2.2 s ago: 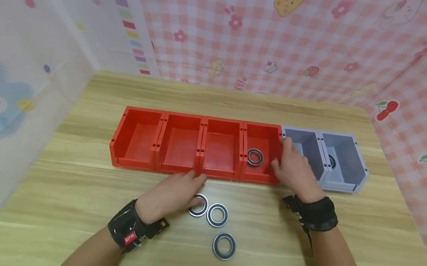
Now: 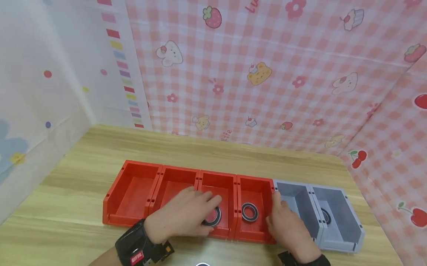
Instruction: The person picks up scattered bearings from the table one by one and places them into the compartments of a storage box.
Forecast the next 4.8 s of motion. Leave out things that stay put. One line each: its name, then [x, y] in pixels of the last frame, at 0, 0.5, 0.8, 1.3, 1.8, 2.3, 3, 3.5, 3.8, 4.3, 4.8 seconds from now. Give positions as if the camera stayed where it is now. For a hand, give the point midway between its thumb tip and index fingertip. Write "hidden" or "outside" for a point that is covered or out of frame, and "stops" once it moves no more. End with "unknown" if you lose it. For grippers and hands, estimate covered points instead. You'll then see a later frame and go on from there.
black and silver ball bearing: [211, 215] [218, 204] [217, 205] [216, 205] [218, 204] stops
black and silver ball bearing: [203, 265] [203, 265] [203, 265] [203, 265] [203, 265] [203, 265] hidden hidden hidden [200, 259] [186, 219]
left hand: [214, 214] [219, 201] [219, 201] [219, 200] [219, 199] [220, 199] [223, 258] outside outside [209, 256] [195, 217]

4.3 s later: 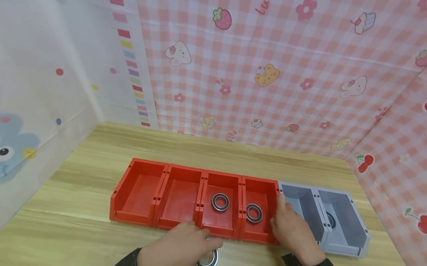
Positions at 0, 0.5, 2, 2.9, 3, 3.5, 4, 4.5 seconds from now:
black and silver ball bearing: [207, 257] [196, 218] [187, 194] [188, 197] stops
left hand: [213, 255] [200, 216] [190, 191] [189, 195] stops

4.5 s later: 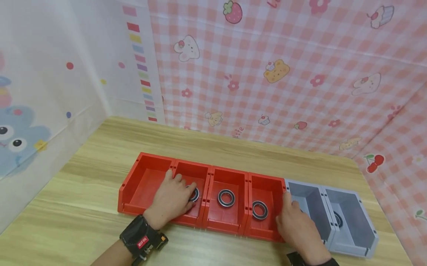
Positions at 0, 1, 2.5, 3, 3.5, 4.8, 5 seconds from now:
black and silver ball bearing: hidden hidden hidden hidden hidden [196, 212] [187, 200]
left hand: [193, 193] [205, 205] unknown

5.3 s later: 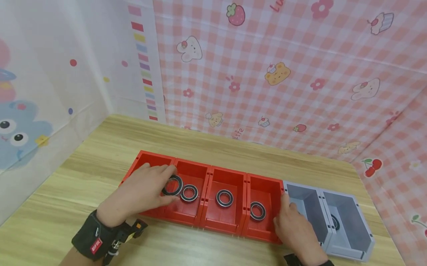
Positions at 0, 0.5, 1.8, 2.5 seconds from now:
black and silver ball bearing: [172, 185] [155, 171] [157, 180] hidden
left hand: [177, 184] [160, 172] [160, 181] unknown

